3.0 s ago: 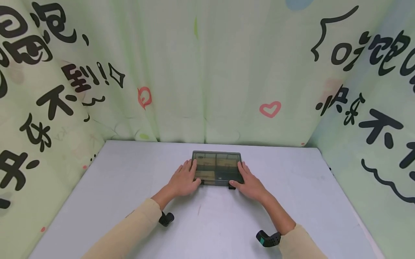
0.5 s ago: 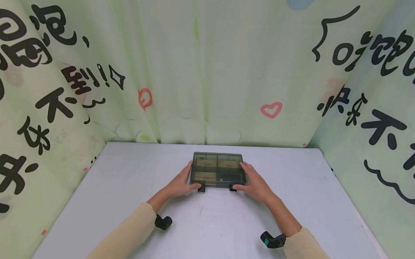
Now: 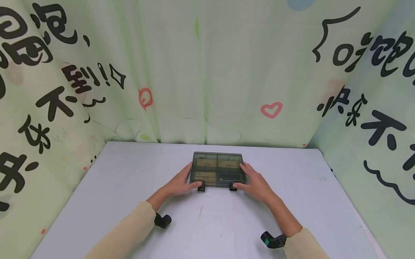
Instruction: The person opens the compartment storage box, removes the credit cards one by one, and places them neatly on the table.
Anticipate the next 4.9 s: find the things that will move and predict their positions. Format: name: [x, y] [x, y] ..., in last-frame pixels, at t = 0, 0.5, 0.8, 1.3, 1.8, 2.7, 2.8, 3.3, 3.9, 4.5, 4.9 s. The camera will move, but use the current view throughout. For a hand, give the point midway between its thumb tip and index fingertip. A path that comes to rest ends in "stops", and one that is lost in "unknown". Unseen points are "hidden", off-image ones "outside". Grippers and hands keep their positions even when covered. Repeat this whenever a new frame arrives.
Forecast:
right hand: [242, 173] [243, 169] [244, 166] [245, 163] [248, 154] [248, 154] [248, 153] [248, 150] [247, 150] [246, 153] [245, 153]

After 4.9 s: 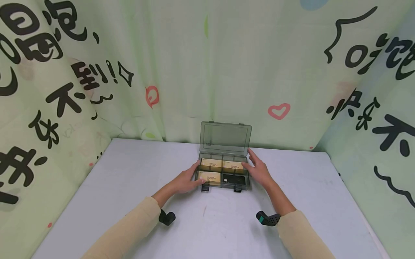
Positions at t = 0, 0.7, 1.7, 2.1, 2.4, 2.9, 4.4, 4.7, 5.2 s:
right hand: [250, 154] [250, 157] [246, 161] [245, 162] [244, 162] [243, 163] [244, 163] [244, 162] [248, 159]

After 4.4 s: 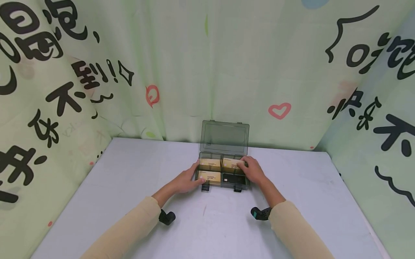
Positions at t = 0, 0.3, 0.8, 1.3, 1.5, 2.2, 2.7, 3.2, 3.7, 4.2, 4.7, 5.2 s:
gold credit card: [233, 163] [234, 163] [237, 160] [247, 158] [249, 157] [259, 159] [261, 162] [260, 168] [261, 171] stops
right hand: [244, 163] [244, 162] [248, 159] [258, 155] [260, 155] [270, 155] [273, 157] [270, 163] [270, 167] [268, 168] stops

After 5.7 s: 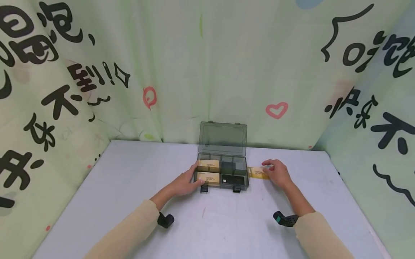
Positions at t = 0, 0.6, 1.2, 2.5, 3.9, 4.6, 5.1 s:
right hand: [267, 166] [261, 166] [252, 168] [244, 175] [244, 176] [244, 177] [247, 171]

